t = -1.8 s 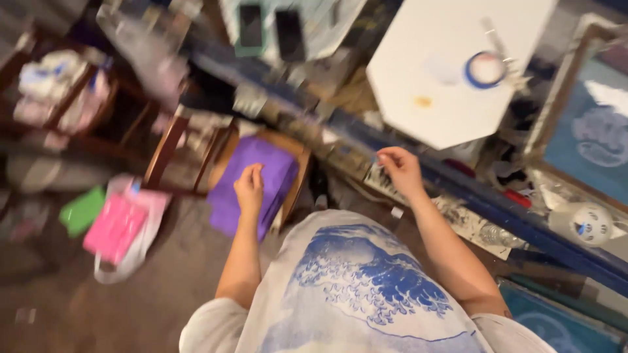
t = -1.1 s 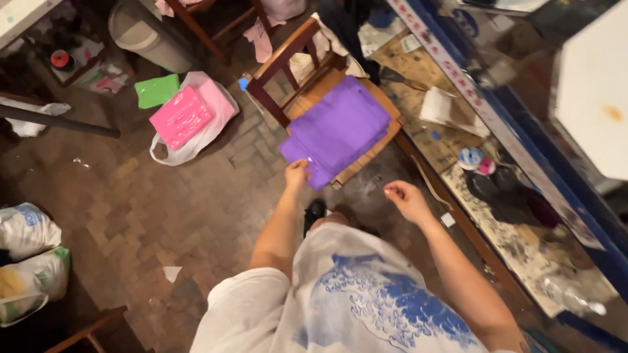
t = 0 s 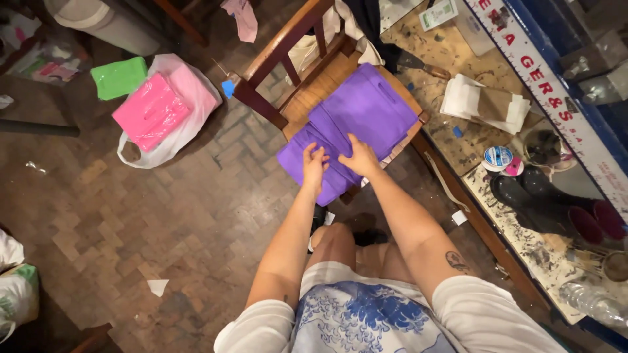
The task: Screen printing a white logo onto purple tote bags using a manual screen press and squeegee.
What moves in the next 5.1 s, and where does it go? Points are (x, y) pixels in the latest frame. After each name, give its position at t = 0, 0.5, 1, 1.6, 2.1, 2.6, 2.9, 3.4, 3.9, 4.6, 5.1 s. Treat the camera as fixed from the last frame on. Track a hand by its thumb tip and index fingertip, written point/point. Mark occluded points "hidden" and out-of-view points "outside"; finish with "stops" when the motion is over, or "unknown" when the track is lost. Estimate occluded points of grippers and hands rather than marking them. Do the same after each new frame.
stack of purple tote bags: (361, 116) (351, 118) (364, 179) outside outside outside stops
left hand: (322, 147)/(315, 143) (339, 133)/(326, 146) (367, 185)/(360, 160) outside outside outside outside outside outside outside outside
right hand: (340, 157)/(347, 135) (340, 165)/(340, 140) (465, 252)/(377, 250) outside outside outside outside outside outside outside outside

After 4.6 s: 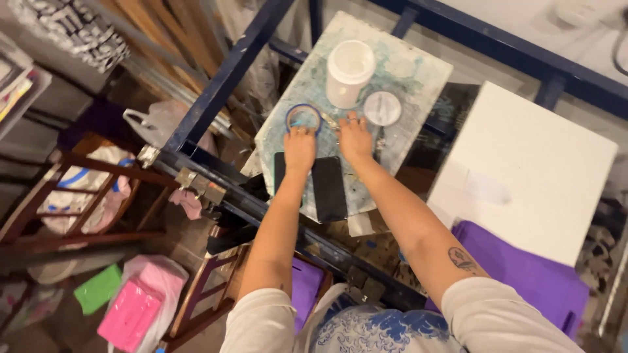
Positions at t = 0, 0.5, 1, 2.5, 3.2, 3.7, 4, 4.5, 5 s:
left hand: (310, 134)/(313, 132) (433, 264)/(437, 264) outside outside outside outside outside outside outside
right hand: (337, 134)/(342, 125) (493, 286)/(493, 285) outside outside outside outside outside outside outside

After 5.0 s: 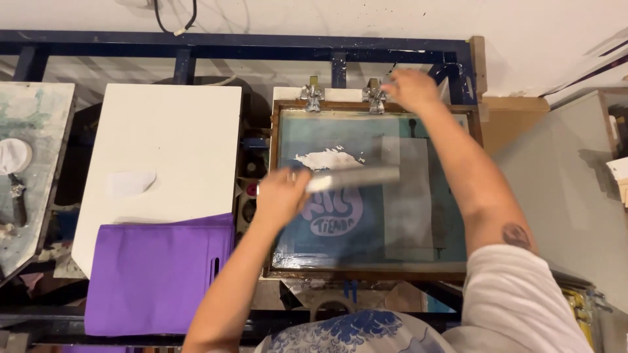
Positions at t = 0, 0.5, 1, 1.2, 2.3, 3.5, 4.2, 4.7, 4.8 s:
wooden-framed printing screen: (375, 188) (375, 188) (375, 188) (375, 188) (375, 188) (378, 184) (375, 187) (373, 209) (373, 209)
metal-handled squeegee: (343, 178) (332, 241) (332, 243) (332, 243) (328, 241) (332, 274) (349, 278) (363, 232) (358, 221)
left hand: (308, 188)/(301, 183) (315, 245)/(314, 245) (310, 248)/(314, 245) (315, 247)/(314, 245) (308, 244)/(311, 243) (296, 285)/(300, 277) (307, 291)/(313, 279) (332, 245)/(337, 232) (334, 242)/(334, 230)
right hand: (382, 87)/(390, 84) (369, 89)/(387, 96) (330, 75)/(347, 74) (309, 86)/(317, 93) (322, 95)/(307, 81) (384, 276)/(388, 265) (386, 277)/(392, 269) (350, 249)/(364, 227) (356, 237)/(367, 220)

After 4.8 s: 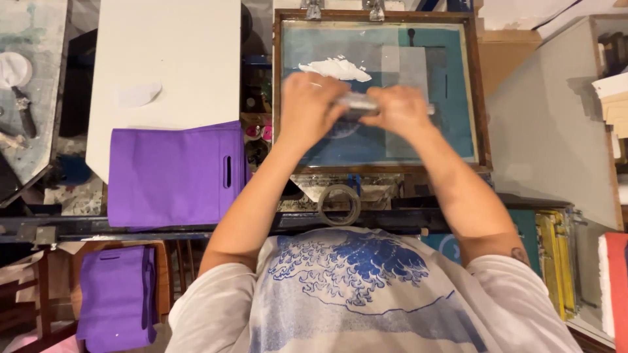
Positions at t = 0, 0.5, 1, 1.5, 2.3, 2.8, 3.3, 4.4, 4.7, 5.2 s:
metal-handled squeegee: (365, 103) (360, 49) (350, 44) (347, 45) (348, 114) (352, 135) (347, 58) (347, 68) (350, 96) (346, 152)
left hand: (346, 109)/(347, 92) (282, 160)/(269, 179) (274, 161)/(269, 178) (278, 160)/(271, 176) (277, 161)/(270, 175) (281, 161)/(272, 176) (283, 164)/(273, 173) (311, 71)/(314, 72) (312, 96)/(314, 99) (314, 153)/(314, 156)
right hand: (363, 123)/(373, 105) (361, 67)/(395, 50) (346, 60)/(356, 31) (343, 61)/(347, 30) (342, 127)/(348, 113) (343, 145)/(351, 132) (338, 71)/(348, 52) (346, 77)/(358, 65) (345, 105)/(360, 92) (348, 162)/(358, 148)

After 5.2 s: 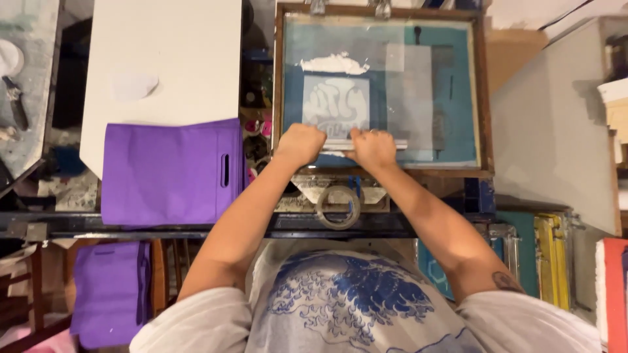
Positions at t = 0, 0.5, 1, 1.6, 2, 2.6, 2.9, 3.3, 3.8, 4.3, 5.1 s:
wooden-framed printing screen: (381, 90) (381, 90) (381, 90) (381, 90) (381, 90) (381, 90) (376, 86) (380, 83) (371, 47) (379, 71) (380, 90)
metal-handled squeegee: (345, 145) (349, 66) (346, 63) (342, 145) (341, 137) (354, 97) (353, 55) (351, 24) (351, 15) (352, 5) (338, 40)
left hand: (313, 146)/(313, 148) (315, 68)/(315, 69) (313, 65)/(315, 64) (307, 142)/(307, 144) (305, 140)/(304, 139) (270, 127)/(258, 143) (274, 149)/(270, 169) (256, 135)/(260, 165) (243, 70)/(254, 103) (260, 130)/(262, 162) (306, 37)/(304, 30)
right hand: (347, 155)/(357, 141) (350, 80)/(360, 66) (346, 75)/(357, 60) (341, 152)/(352, 138) (339, 150)/(353, 133) (349, 109)/(377, 97) (352, 72)/(377, 57) (351, 41)/(370, 12) unknown

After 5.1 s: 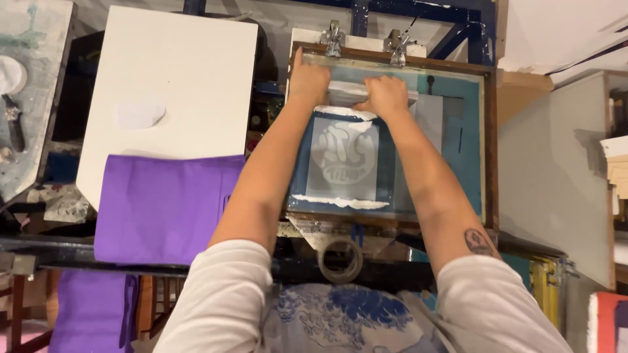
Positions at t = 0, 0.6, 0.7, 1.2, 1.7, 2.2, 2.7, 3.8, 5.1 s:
metal-handled squeegee: (356, 94) (358, 162) (357, 178) (353, 200) (365, 110) (357, 169) (355, 196) (373, 164) (361, 154)
left hand: (324, 89)/(323, 81) (316, 162)/(314, 160) (315, 181)/(313, 177) (314, 202)/(311, 199) (327, 116)/(326, 108) (319, 172)/(317, 168) (322, 207)/(322, 188) (273, 215)/(282, 224) (272, 231)/(286, 217)
right hand: (355, 109)/(369, 92) (352, 170)/(371, 159) (350, 187)/(370, 177) (353, 212)/(368, 199) (363, 122)/(379, 108) (356, 180)/(372, 168) (352, 206)/(368, 195) (383, 141)/(389, 142) (341, 160)/(361, 143)

